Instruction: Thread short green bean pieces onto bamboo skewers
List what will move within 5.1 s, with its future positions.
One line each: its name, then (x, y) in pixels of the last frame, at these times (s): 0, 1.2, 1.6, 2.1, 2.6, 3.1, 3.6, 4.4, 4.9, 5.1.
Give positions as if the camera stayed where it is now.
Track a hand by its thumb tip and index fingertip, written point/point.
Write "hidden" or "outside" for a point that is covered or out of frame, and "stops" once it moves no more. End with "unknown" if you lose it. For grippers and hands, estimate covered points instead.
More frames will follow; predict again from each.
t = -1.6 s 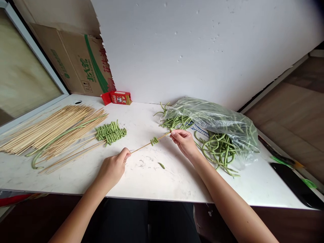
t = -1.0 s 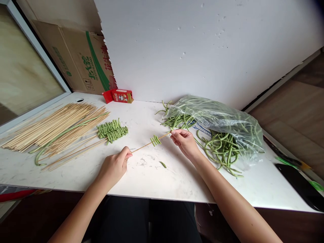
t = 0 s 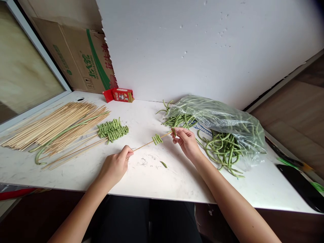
short green bean piece: (174, 132) (161, 139) (162, 138) (157, 131) (158, 132) hidden hidden hidden hidden hidden
short green bean piece: (164, 164) (164, 164) (164, 164) (164, 164) (165, 158) (177, 129) stops
right hand: (175, 129)/(174, 133) (163, 136)/(165, 143) (164, 135)/(164, 143) (164, 149)/(167, 154) (168, 160)/(166, 160) (178, 130)/(177, 127) (177, 129)/(176, 128) stops

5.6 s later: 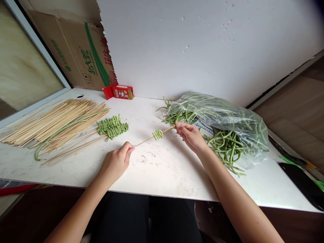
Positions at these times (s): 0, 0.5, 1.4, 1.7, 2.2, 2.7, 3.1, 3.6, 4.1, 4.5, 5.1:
left hand: (131, 149)/(131, 153) (131, 149)/(130, 153) (131, 149)/(130, 152) (131, 149)/(130, 153) (130, 149)/(130, 154) (130, 150)/(130, 154) (130, 150)/(130, 154) (129, 150)/(129, 154) (126, 152)/(130, 154) (127, 152)/(129, 154) (123, 154)/(129, 154)
right hand: (177, 126)/(175, 126) (176, 127)/(175, 129) (176, 126)/(175, 128) (175, 127)/(175, 129) (175, 128)/(174, 130) (174, 128)/(174, 130) (175, 129)/(174, 129) (174, 129)/(174, 130) (174, 129)/(174, 130) stops

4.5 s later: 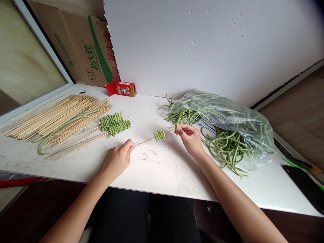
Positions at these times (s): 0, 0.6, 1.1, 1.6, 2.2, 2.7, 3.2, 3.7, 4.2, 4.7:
short green bean piece: (176, 128) (175, 127) (175, 128) (173, 128) (169, 131) (168, 132) (167, 134) (167, 135) (165, 131) hidden
right hand: (176, 129)/(176, 129) (175, 129)/(175, 130) (175, 129)/(175, 129) (173, 128)/(173, 132) (169, 131)/(169, 136) (169, 132)/(170, 138) (167, 133)/(168, 138) (167, 134)/(168, 137) (179, 124)/(172, 132) (187, 120)/(183, 129)

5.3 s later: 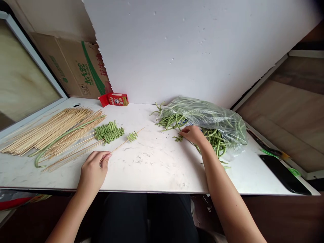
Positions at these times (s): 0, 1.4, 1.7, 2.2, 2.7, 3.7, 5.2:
bamboo skewer with bean pieces: (120, 146) (106, 152) stops
long green bean: (180, 130) hidden (214, 119) (170, 142) (151, 148) (149, 144) (160, 135)
left hand: (108, 155)/(110, 154) (99, 156)/(102, 157) (99, 157)/(102, 156) (117, 162)/(121, 159) (115, 161)/(116, 148) (118, 156)/(118, 151) (179, 152)/(179, 154)

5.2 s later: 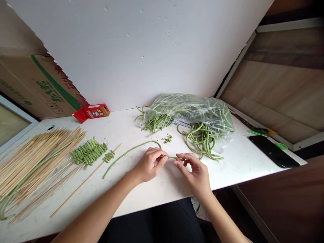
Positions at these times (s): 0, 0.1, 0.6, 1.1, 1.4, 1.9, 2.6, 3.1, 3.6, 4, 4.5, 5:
long green bean: (144, 143) (144, 143) (138, 147) (131, 148) (130, 149) (136, 146) (132, 147) (128, 148) stops
left hand: (167, 157)/(168, 160) (167, 158)/(168, 160) (167, 158)/(168, 160) (159, 151)/(160, 154) (159, 149)/(161, 149) (162, 156)/(166, 147) (165, 159)/(165, 159) (161, 154)/(161, 155) (163, 156)/(162, 154) (166, 163)/(161, 156) (164, 156)/(163, 155) (166, 160)/(166, 161)
right hand: (176, 161)/(176, 156) (176, 160)/(176, 156) (173, 157)/(172, 158) (170, 155)/(169, 158) (166, 160)/(166, 159) (167, 160)/(167, 152) (167, 158)/(166, 159) (167, 158)/(165, 157) (169, 156)/(165, 155) (165, 160)/(159, 155) (170, 155)/(166, 152) (169, 156)/(166, 160)

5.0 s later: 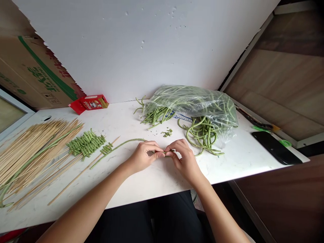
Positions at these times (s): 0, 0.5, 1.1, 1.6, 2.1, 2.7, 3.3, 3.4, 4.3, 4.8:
long green bean: (128, 141) (128, 143) (125, 150) (126, 150) (126, 150) (127, 150) (127, 149) (127, 149) (127, 151) (127, 153)
left hand: (165, 154)/(165, 155) (167, 154)/(166, 156) (167, 159)/(163, 154) (166, 158)/(163, 154) (166, 157)/(164, 153) (167, 159)/(164, 154) (167, 160)/(164, 158) (167, 159)/(163, 159) (166, 155)/(166, 157) (166, 162)/(165, 164)
right hand: (168, 150)/(165, 153) (171, 148)/(170, 149) (173, 146)/(172, 147) (175, 147)/(172, 144) (171, 152)/(167, 146) (166, 154)/(165, 151) (165, 154)/(160, 148) (165, 155)/(160, 152) (169, 151)/(167, 154) (168, 161)/(169, 161)

